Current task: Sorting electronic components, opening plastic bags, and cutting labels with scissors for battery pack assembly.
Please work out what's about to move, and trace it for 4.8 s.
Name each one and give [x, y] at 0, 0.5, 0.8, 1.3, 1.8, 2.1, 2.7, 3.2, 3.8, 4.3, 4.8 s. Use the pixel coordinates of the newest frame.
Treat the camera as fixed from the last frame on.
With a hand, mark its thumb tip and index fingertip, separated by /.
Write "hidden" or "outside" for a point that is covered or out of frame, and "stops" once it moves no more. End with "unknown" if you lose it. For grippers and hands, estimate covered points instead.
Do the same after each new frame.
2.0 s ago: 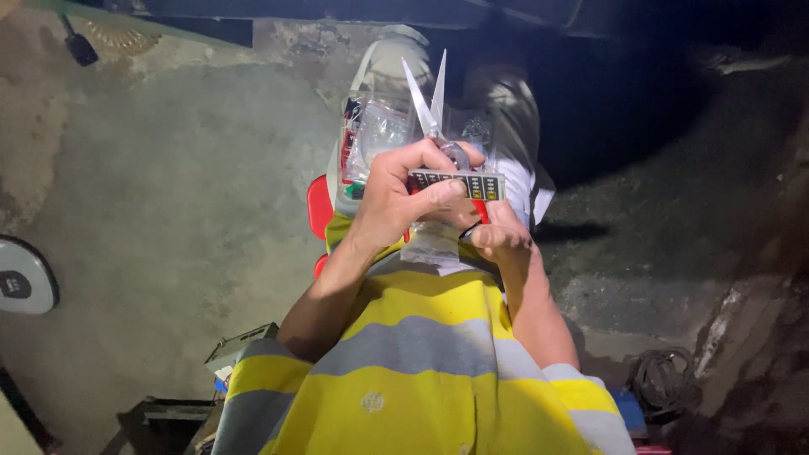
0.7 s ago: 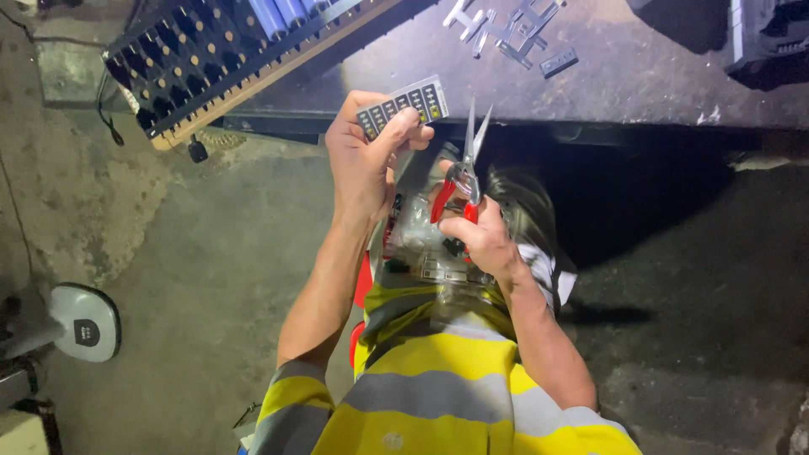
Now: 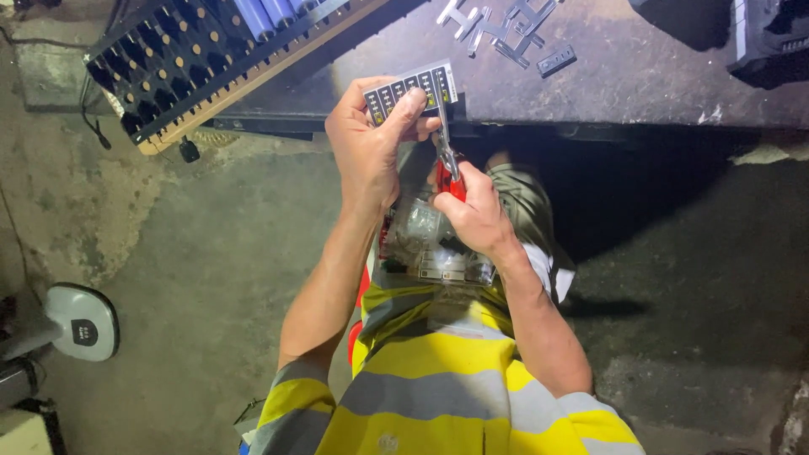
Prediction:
right hand: [438, 198]/[438, 192] [441, 195]/[449, 193] [441, 196]/[445, 194] [442, 194]/[447, 194] [441, 194]/[447, 191] [440, 194]/[446, 193] [443, 192]/[448, 191] [444, 191]/[445, 188] [443, 189]/[439, 154] [441, 188]/[442, 172] [443, 181]/[439, 173]

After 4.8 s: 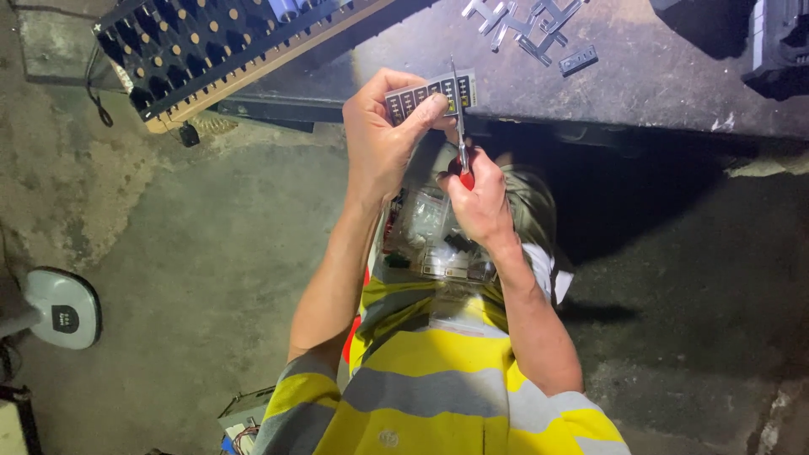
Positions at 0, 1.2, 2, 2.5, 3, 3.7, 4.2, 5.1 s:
red-handled scissors: [461, 139] [529, 223] [618, 289] outside [807, 264] [733, 256] [710, 263] [694, 247]
sheet of black and yellow labels: [430, 100] [445, 179] [405, 247] [427, 261] hidden hidden [555, 285] [540, 313]
left hand: [445, 97]/[430, 99] [449, 174]/[451, 159] [396, 249]/[395, 239] [414, 264]/[412, 255] [494, 277]/[503, 292] [592, 274]/[620, 270] [573, 264]/[571, 254] [578, 292]/[578, 293]
right hand: [453, 177]/[449, 168] [488, 249]/[490, 214] [565, 294]/[583, 271] [736, 255]/outside [782, 262]/[754, 247] [707, 246]/[678, 241] [684, 249]/[657, 246] [688, 258]/[643, 258]

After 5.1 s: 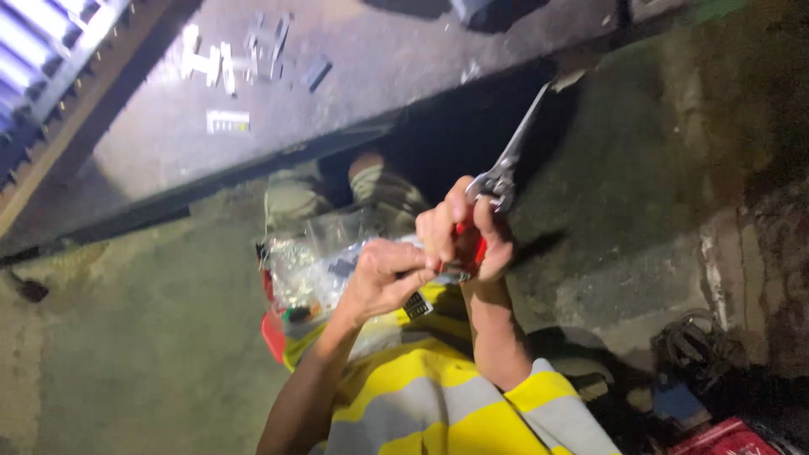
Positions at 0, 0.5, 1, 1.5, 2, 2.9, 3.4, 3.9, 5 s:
red-handled scissors: [493, 190] [706, 51] hidden hidden hidden hidden hidden hidden hidden
sheet of black and yellow labels: [416, 305] [378, 302] [347, 300] [375, 307] [415, 311] [441, 291] [439, 268] [450, 252] [418, 261]
clear zip bag with black parts: [344, 264] [344, 264] [344, 264] [344, 264] [344, 264] [344, 264] [362, 260] [394, 259] [375, 266]
left hand: [438, 269]/[441, 269] [371, 250]/[381, 249] [342, 251]/[353, 255] [360, 258]/[359, 254] [344, 297]/[346, 282] [373, 356]/[372, 349] [375, 286]/[357, 257] [387, 291]/[377, 250] [395, 288]/[376, 245]
right hand: [493, 202]/[462, 218] [647, 69]/[610, 78] unknown

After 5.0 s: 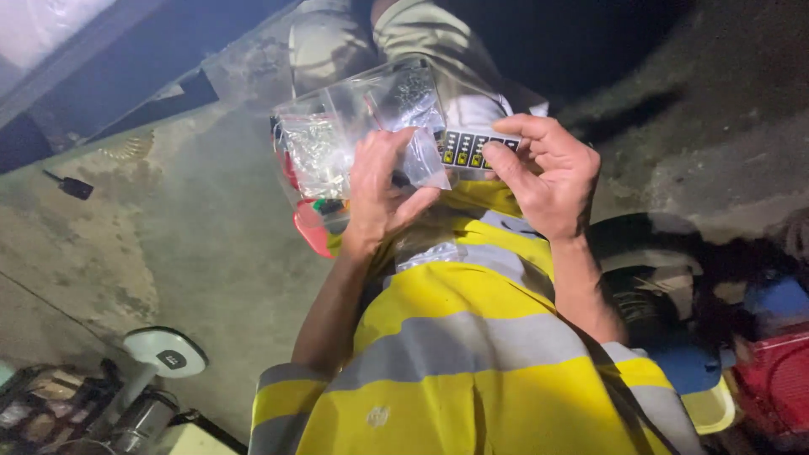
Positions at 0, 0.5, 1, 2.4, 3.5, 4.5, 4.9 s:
sheet of black and yellow labels: [480, 152] [455, 160] [452, 171] [453, 160] [458, 142] [465, 130] [460, 133]
clear zip bag with black parts: [420, 159] [431, 161] [434, 166] [468, 152] [469, 141] [475, 130] [468, 133]
left hand: [446, 190]/[420, 129] [450, 181]/[428, 124] [457, 192]/[437, 127] [425, 168]/[423, 129] [421, 163]/[422, 129] [423, 162]/[419, 161] [420, 158]/[413, 170]
right hand: [489, 149]/[498, 126] [457, 155]/[458, 134] [450, 156]/[448, 153] [513, 133]/[510, 105] [518, 125]/[505, 106] [513, 120]/[519, 137] [505, 122]/[513, 142]

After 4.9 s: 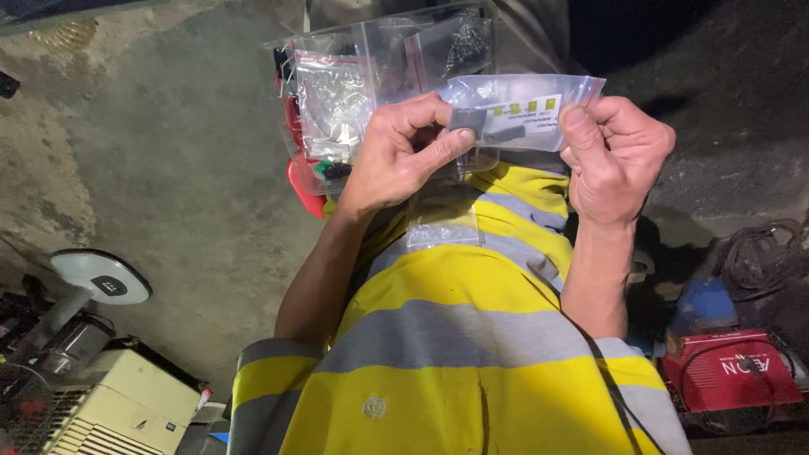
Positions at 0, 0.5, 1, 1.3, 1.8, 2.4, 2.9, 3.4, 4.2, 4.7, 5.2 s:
sheet of black and yellow labels: [518, 112] [513, 122] [503, 114] [534, 145] [574, 184] [571, 197] [554, 188] [556, 180] [504, 202] stops
clear zip bag with black parts: [521, 112] [510, 132] [507, 120] [525, 139] [557, 182] [554, 195] [542, 185] [552, 174] [496, 194] [486, 205] [499, 196]
small black plastic piece: [338, 171] [338, 171] [338, 171] [338, 171] [338, 171] [338, 171] [338, 171] [347, 167] [387, 200] [441, 191] [507, 164]
left hand: [471, 135]/[457, 147] [454, 127]/[483, 104] [460, 135]/[472, 90] [469, 169]/[482, 122] [429, 210]/[428, 189] [216, 190]/[221, 187] [294, 188]/[293, 172] [345, 173]/[334, 165] [374, 217]/[366, 216] [422, 207]/[424, 213] [495, 236]/[445, 154]
right hand: [570, 110]/[568, 132] [555, 136]/[560, 120] [558, 166]/[556, 105] [579, 128]/[618, 67] [610, 164]/[617, 152] [596, 174]/[601, 160] [572, 155]/[582, 142] [594, 142]/[600, 127] [513, 167]/[524, 144] [458, 200]/[449, 176] [521, 162]/[506, 156]

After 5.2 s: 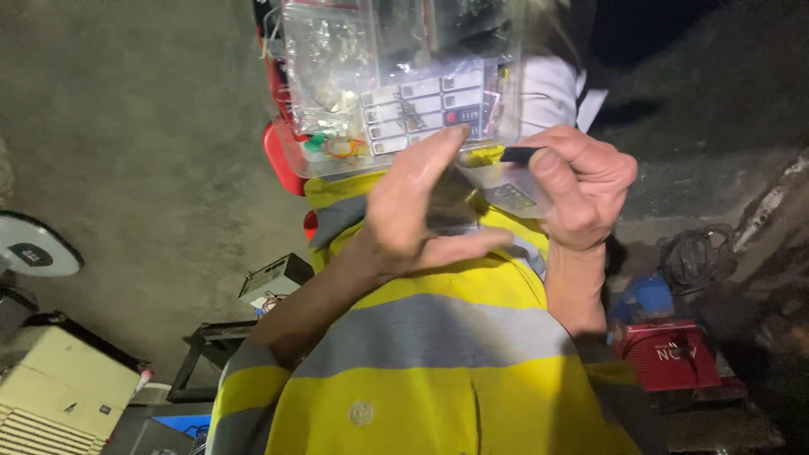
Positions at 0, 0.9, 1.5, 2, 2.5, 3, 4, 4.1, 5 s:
sheet of black and yellow labels: [511, 197] [492, 186] [489, 201] [487, 197] [487, 195] [487, 191] [491, 191] [490, 188] [480, 161]
clear zip bag with black parts: [508, 190] [507, 184] [506, 196] [501, 195] [498, 195] [501, 190] [507, 187] [506, 188] [492, 163]
small black plastic piece: [521, 155] [642, 170] [559, 189] hidden hidden hidden hidden hidden hidden
left hand: [505, 233]/[464, 140] [513, 196]/[531, 140] [510, 219]/[528, 148] [503, 216]/[526, 146] [501, 217]/[521, 142] [500, 207]/[522, 131] [507, 209]/[531, 131] [508, 213]/[527, 133] [533, 213]/[525, 186]
right hand: [538, 156]/[519, 147] [611, 161]/[637, 167] [541, 191]/[550, 184] [523, 180]/[513, 190] [524, 190]/[524, 207] [528, 188]/[520, 193] [518, 190]/[519, 191] [523, 193]/[520, 194] [530, 187]/[524, 181]

